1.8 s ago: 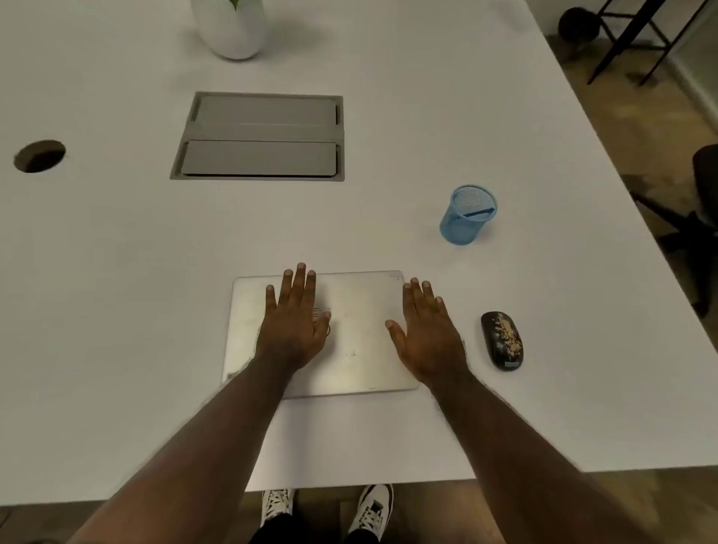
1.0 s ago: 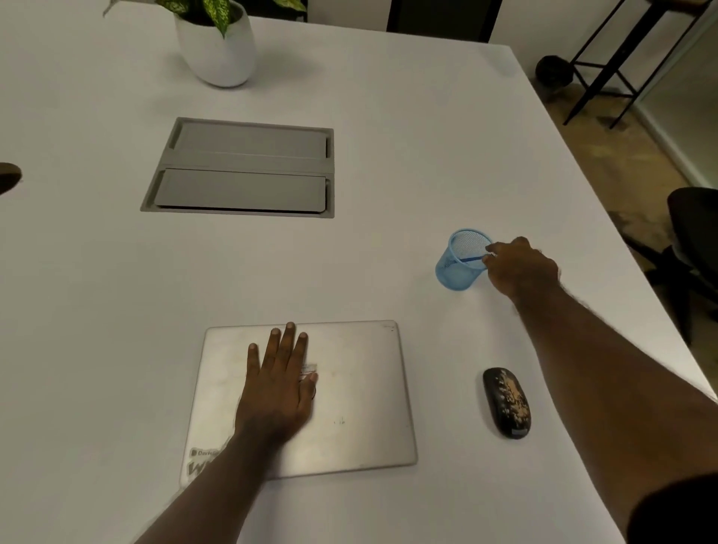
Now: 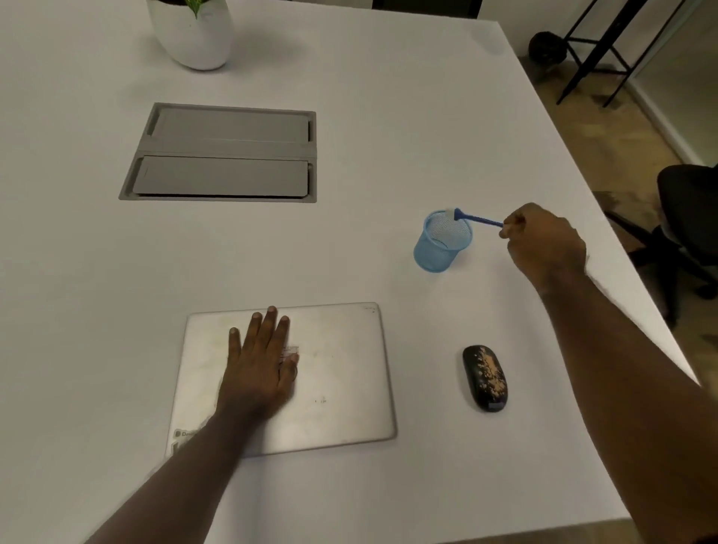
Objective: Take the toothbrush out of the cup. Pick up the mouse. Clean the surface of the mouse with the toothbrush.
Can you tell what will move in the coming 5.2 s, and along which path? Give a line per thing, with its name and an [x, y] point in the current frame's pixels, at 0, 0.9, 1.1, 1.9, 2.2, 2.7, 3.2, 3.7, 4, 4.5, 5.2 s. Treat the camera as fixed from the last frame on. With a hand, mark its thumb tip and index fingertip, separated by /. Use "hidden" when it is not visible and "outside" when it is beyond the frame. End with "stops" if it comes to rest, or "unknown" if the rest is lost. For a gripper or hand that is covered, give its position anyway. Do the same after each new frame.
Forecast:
blue toothbrush with white bristles: [482, 220] [519, 355] [524, 361] outside outside outside hidden hidden hidden hidden hidden
black computer mouse: [486, 378] [486, 378] [487, 380] [589, 488] outside outside outside outside outside outside outside
left hand: [289, 357]/[282, 323] [472, 391]/[476, 391] [478, 380]/[478, 378] [577, 494]/[593, 493] outside outside outside outside outside outside outside
right hand: [516, 227]/[513, 228] [519, 378]/[507, 374] [525, 382]/[512, 377] outside/[678, 543] outside outside outside unknown

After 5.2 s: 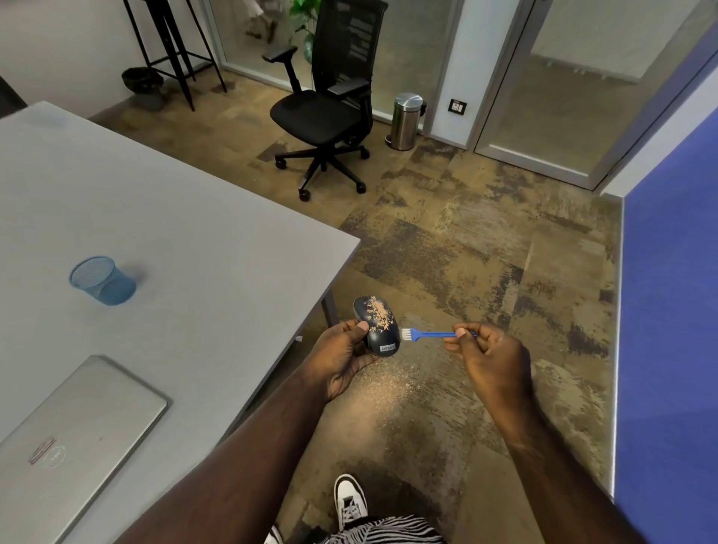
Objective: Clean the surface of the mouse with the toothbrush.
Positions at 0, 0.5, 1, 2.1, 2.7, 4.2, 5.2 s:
blue toothbrush with white bristles: [438, 334] [442, 321] [433, 324] [440, 322] [419, 336] [443, 330] [441, 328]
left hand: [367, 325]/[379, 325] [371, 327]/[384, 326] [372, 328]/[384, 327] [373, 328]/[385, 324] [372, 321]/[397, 324] stops
right hand: [460, 331]/[453, 328] [462, 319]/[457, 317] [456, 320]/[450, 320] [466, 318]/[461, 314] [443, 332]/[437, 327] [470, 337]/[459, 326] [466, 332]/[457, 323]

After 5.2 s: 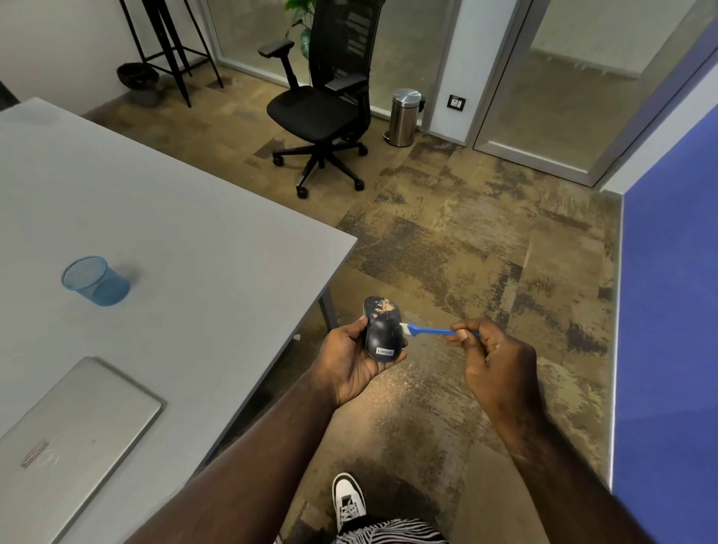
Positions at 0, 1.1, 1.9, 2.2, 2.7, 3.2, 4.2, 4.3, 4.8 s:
blue toothbrush with white bristles: [438, 331] [440, 304] [427, 317] [430, 303] [428, 308] [435, 312] [434, 326] [431, 327] [438, 307]
black computer mouse: [383, 329] [394, 337] [387, 336] [395, 338] [392, 335] [391, 333] [386, 330] [389, 330] [388, 338]
left hand: [366, 321]/[391, 324] [378, 326]/[403, 330] [373, 326]/[400, 331] [382, 329]/[406, 331] [376, 325]/[403, 328] [376, 322]/[403, 326] [372, 320]/[399, 325] [375, 322]/[402, 327] [372, 328]/[402, 334]
right hand: [463, 335]/[454, 326] [463, 300]/[456, 296] [455, 308]/[444, 302] [455, 296]/[446, 295] [455, 301]/[443, 298] [463, 305]/[451, 302] [465, 315]/[454, 309] [459, 314]/[447, 308] [465, 301]/[450, 294]

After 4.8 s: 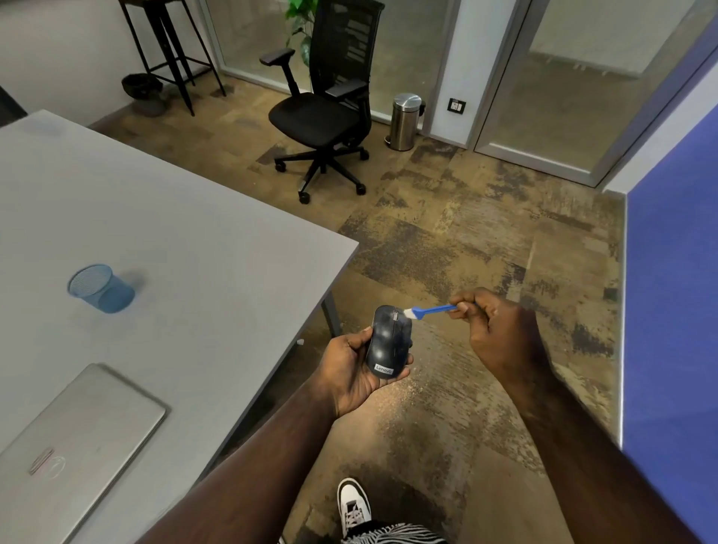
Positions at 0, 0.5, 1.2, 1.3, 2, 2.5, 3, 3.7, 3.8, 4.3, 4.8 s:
blue toothbrush with white bristles: [439, 310] [436, 326] [423, 326] [435, 301] [416, 329] [438, 309] [417, 312] [423, 307] [421, 312] [432, 304] [412, 330]
left hand: [373, 332]/[403, 337] [371, 325]/[402, 327] [374, 327]/[401, 324] [374, 328]/[397, 319] [372, 332]/[392, 321] [368, 330]/[392, 323] [364, 331]/[391, 331] [368, 336]/[395, 335] [367, 333]/[397, 336] [361, 327]/[404, 338] [360, 322]/[398, 331]
right hand: [465, 303]/[450, 297] [465, 316]/[453, 310] [454, 314]/[442, 309] [463, 301]/[450, 292] [445, 322]/[433, 319] [466, 312]/[453, 301] [446, 310]/[433, 304] [451, 304]/[438, 297] [450, 307]/[438, 300] [463, 305]/[451, 297] [445, 321]/[432, 317]

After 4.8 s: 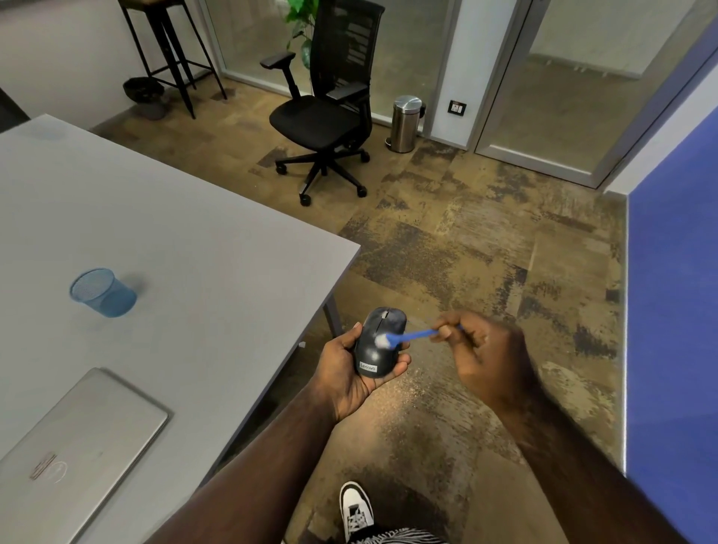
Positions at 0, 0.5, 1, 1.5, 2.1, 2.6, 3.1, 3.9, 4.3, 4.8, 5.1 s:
blue toothbrush with white bristles: [415, 335] [408, 347] [416, 340] [414, 333] [419, 334] [423, 305] [433, 311] [422, 328] [427, 320] [422, 327] [423, 327]
black computer mouse: [379, 342] [377, 342] [379, 340] [387, 341] [387, 343] [394, 347] [386, 347] stops
left hand: [363, 327]/[401, 335] [360, 326]/[396, 334] [362, 330]/[389, 333] [375, 330]/[388, 313] [376, 333]/[387, 316] [381, 343]/[399, 327] [372, 340]/[393, 328] [371, 340]/[395, 337] [374, 341]/[397, 333] [373, 338]/[399, 338] [367, 337]/[400, 340]
right hand: [448, 326]/[436, 322] [440, 336]/[427, 334] [448, 331]/[435, 328] [444, 328]/[430, 325] [452, 329]/[440, 324] [451, 298]/[437, 295] [460, 305]/[446, 299] [453, 317]/[439, 314] [457, 312]/[444, 307] [451, 318]/[437, 315] [453, 317]/[440, 314]

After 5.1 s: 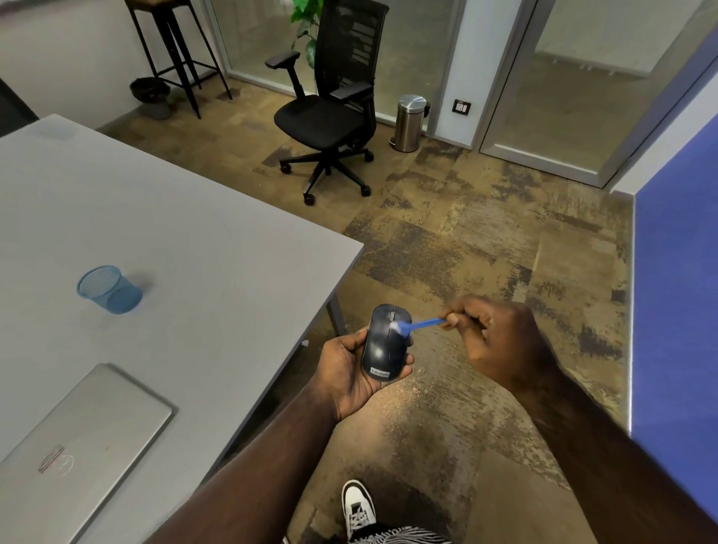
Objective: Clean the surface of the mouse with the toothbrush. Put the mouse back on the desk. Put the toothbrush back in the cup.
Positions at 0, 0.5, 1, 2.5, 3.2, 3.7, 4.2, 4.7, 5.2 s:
blue toothbrush with white bristles: [425, 324] [405, 358] [437, 315] [394, 281] [201, 300] [189, 305] [195, 313] [195, 310] [126, 274]
black computer mouse: [386, 342] [385, 338] [380, 339] [316, 342] [180, 330] [170, 328] [180, 333] [176, 332] [169, 334]
left hand: [369, 334]/[402, 337] [369, 333]/[403, 331] [364, 334]/[401, 333] [311, 336]/[329, 330] [182, 335]/[194, 332] [176, 334]/[182, 336] [186, 338]/[191, 342] [178, 338]/[176, 342] [90, 397]/[75, 387]
right hand: [455, 314]/[442, 311] [436, 343]/[423, 341] [467, 310]/[455, 303] [416, 290]/[408, 276] [212, 312]/[206, 317] [201, 314]/[197, 317] [206, 318]/[209, 323] [207, 312]/[211, 315] [138, 268]/[145, 265]

